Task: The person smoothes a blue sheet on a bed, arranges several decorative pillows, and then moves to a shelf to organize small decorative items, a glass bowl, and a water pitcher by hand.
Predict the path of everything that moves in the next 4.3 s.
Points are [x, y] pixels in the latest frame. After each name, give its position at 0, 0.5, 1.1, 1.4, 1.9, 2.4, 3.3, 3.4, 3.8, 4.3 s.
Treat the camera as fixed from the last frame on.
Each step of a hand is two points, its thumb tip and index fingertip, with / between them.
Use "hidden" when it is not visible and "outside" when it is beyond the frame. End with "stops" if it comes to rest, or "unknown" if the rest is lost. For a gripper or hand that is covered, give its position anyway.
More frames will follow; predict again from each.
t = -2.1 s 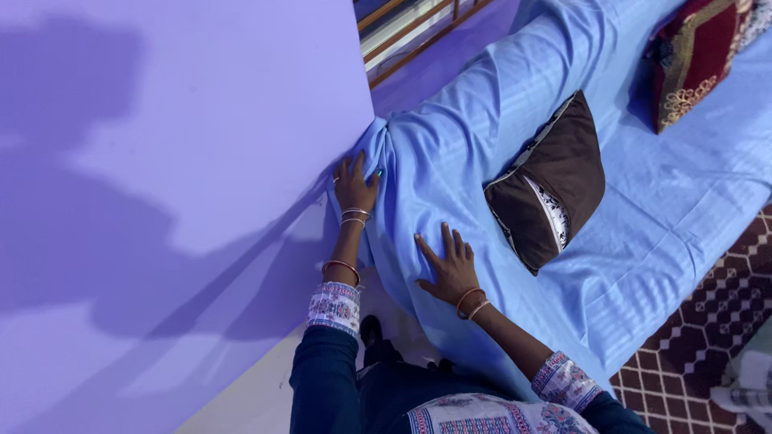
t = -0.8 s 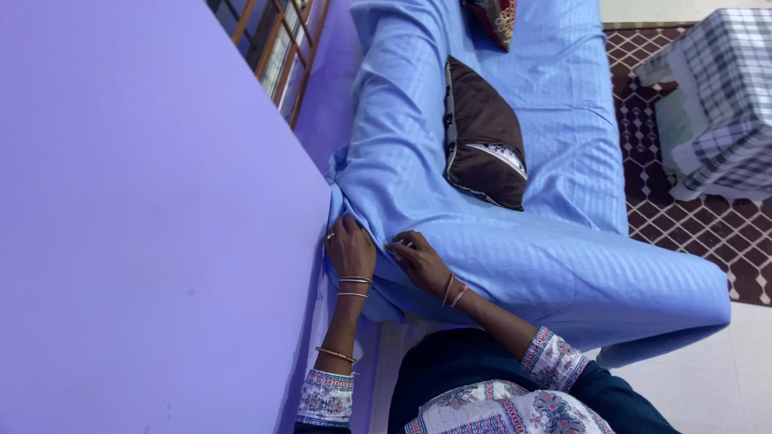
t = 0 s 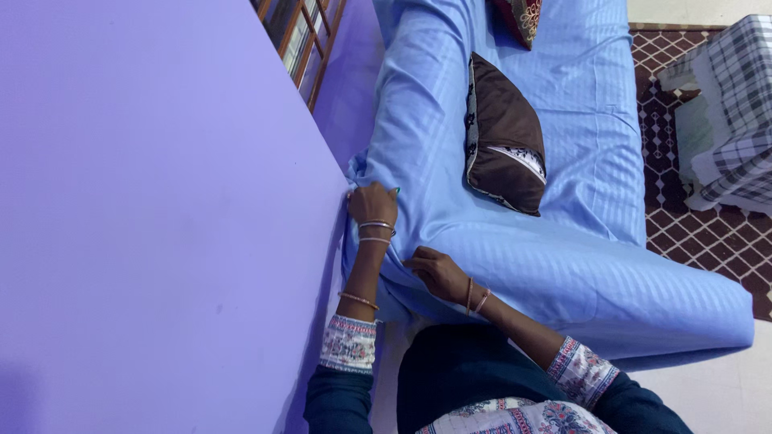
light blue sheet: [555, 181] [559, 174] [544, 172] [549, 167] [550, 157] [553, 165] [516, 140] [503, 132] [495, 138] [615, 164]
left hand: [397, 193]/[377, 192] [405, 183]/[363, 174] [401, 149]/[362, 120] [411, 153]/[373, 138] [403, 151]/[365, 158] [412, 188]/[389, 162] [402, 229]/[379, 216] [402, 231]/[380, 218] [416, 239]/[386, 226] [455, 223]/[433, 202]
right hand: [416, 273]/[404, 264] [418, 290]/[406, 283] [408, 226]/[402, 207] [390, 199]/[397, 163] [387, 199]/[392, 164] [399, 203]/[399, 168] [405, 228]/[385, 209] [405, 228]/[385, 210] [437, 250]/[411, 223] [504, 262]/[493, 218]

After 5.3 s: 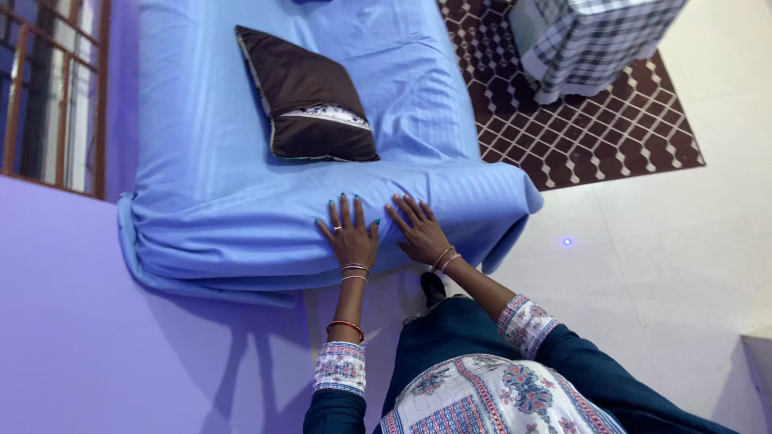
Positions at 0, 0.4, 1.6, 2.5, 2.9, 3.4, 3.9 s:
light blue sheet: [326, 175] [330, 174] [337, 139] [343, 134] [343, 150] [389, 124] [433, 41]
left hand: [376, 222]/[356, 198] [404, 234]/[367, 197] [463, 213]/[444, 162] [483, 198]/[461, 152] [491, 209]/[469, 173] [482, 173]/[467, 150] [436, 130]/[410, 128]
right hand: [400, 244]/[390, 204] [475, 228]/[472, 179] [525, 196]/[523, 185] [477, 192]/[468, 156] [493, 216]/[470, 170] [485, 202]/[462, 153] [490, 168]/[459, 139]

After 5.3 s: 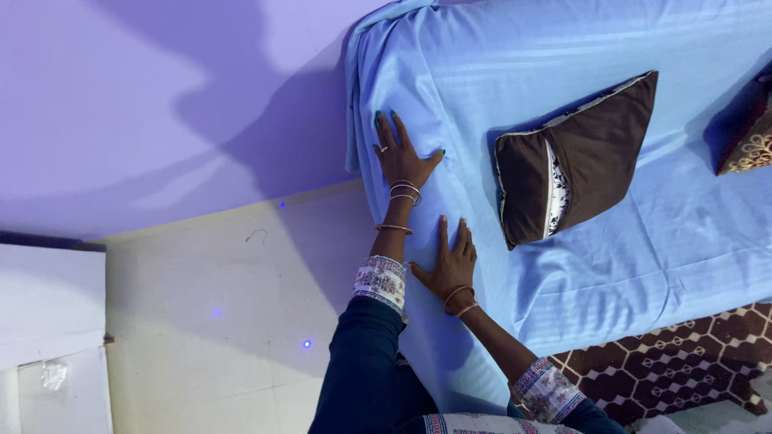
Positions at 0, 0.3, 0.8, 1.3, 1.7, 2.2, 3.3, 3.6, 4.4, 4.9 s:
light blue sheet: [591, 235] [597, 233] [575, 241] [511, 233] [499, 238] [484, 226] [488, 225] [489, 224] [543, 199] [559, 195]
left hand: [440, 152]/[392, 111] [437, 145]/[389, 101] [435, 140]/[389, 98] [385, 106]/[375, 91] [399, 87]/[366, 61] [365, 78]/[355, 47] [359, 65]/[360, 29] [374, 64]/[370, 26] [421, 85]/[407, 31] [462, 85]/[452, 17]
right hand: [410, 269]/[444, 217] [405, 261]/[441, 209] [407, 211]/[429, 168] [374, 105]/[377, 64] [380, 96]/[377, 61] [379, 98]/[378, 63] [379, 86]/[380, 49] [398, 66]/[403, 32] [453, 31]/[457, 4] [509, 34]/[521, 13]

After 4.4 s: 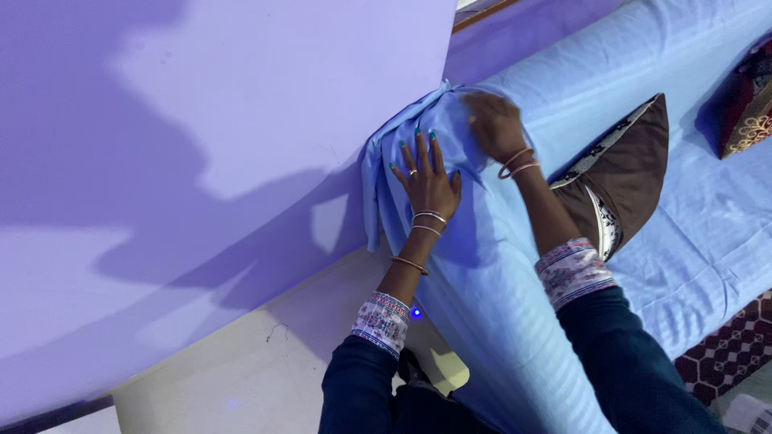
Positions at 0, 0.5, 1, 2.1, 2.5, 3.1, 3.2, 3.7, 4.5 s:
light blue sheet: [633, 253] [640, 240] [646, 204] [591, 281] [588, 297] [581, 314] [599, 313] [634, 311] [642, 317]
left hand: [461, 176]/[435, 135] [498, 164]/[472, 111] [502, 161]/[466, 116] [375, 172]/[353, 167] [367, 151]/[350, 149] [479, 312]/[480, 283] [483, 311]/[485, 281] [536, 368]/[546, 341] [540, 429]/[551, 399]
right hand: [472, 120]/[468, 96] [521, 104]/[523, 82] [540, 96]/[544, 76] [410, 274]/[423, 221] [424, 310]/[428, 261] [462, 360]/[508, 308] [466, 359]/[516, 311] [513, 402]/[565, 351] outside/[566, 417]

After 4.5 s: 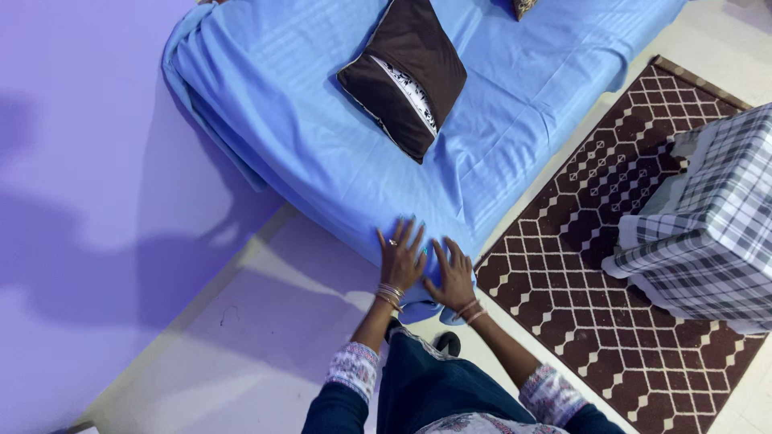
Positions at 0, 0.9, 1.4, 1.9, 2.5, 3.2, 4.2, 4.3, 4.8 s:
light blue sheet: [452, 133] [485, 61] [526, 22] [521, 5] outside [461, 7] outside outside outside
left hand: [425, 256]/[423, 229] [402, 185]/[393, 162] [412, 160]/[401, 141] [413, 162]/[403, 145] [419, 167]/[409, 149] [399, 99]/[390, 92] outside outside outside
right hand: [424, 282]/[439, 237] [408, 228]/[409, 193] [474, 236]/[446, 215] [496, 233]/[457, 218] [441, 105]/[428, 95] outside outside outside outside

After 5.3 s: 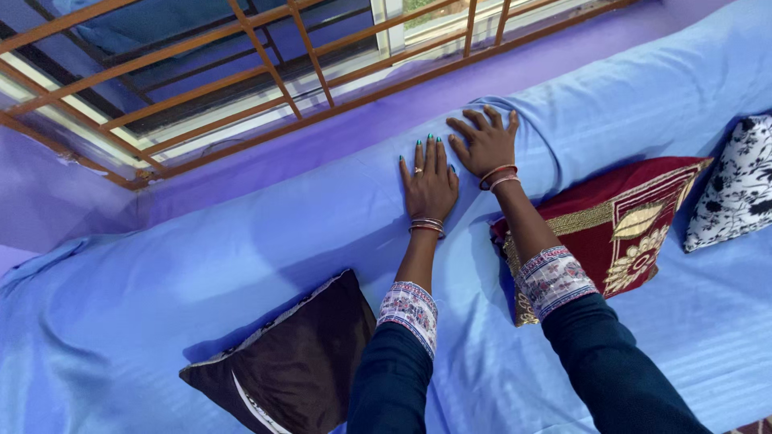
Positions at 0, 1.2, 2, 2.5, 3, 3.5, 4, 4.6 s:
light blue sheet: [458, 289] [491, 259] [483, 244] [533, 174] [524, 196] [597, 167] [664, 157] [685, 138]
left hand: [450, 171]/[438, 142] [438, 166]/[430, 137] [609, 131]/[590, 91] [612, 126]/[582, 88] [611, 128]/[578, 88] [608, 129]/[578, 90] [716, 91]/[695, 58] outside
right hand: [451, 138]/[451, 123] [516, 141]/[513, 118] [675, 95]/[679, 66] [736, 77]/[734, 49] [642, 137]/[659, 89] [644, 139]/[660, 90] outside outside

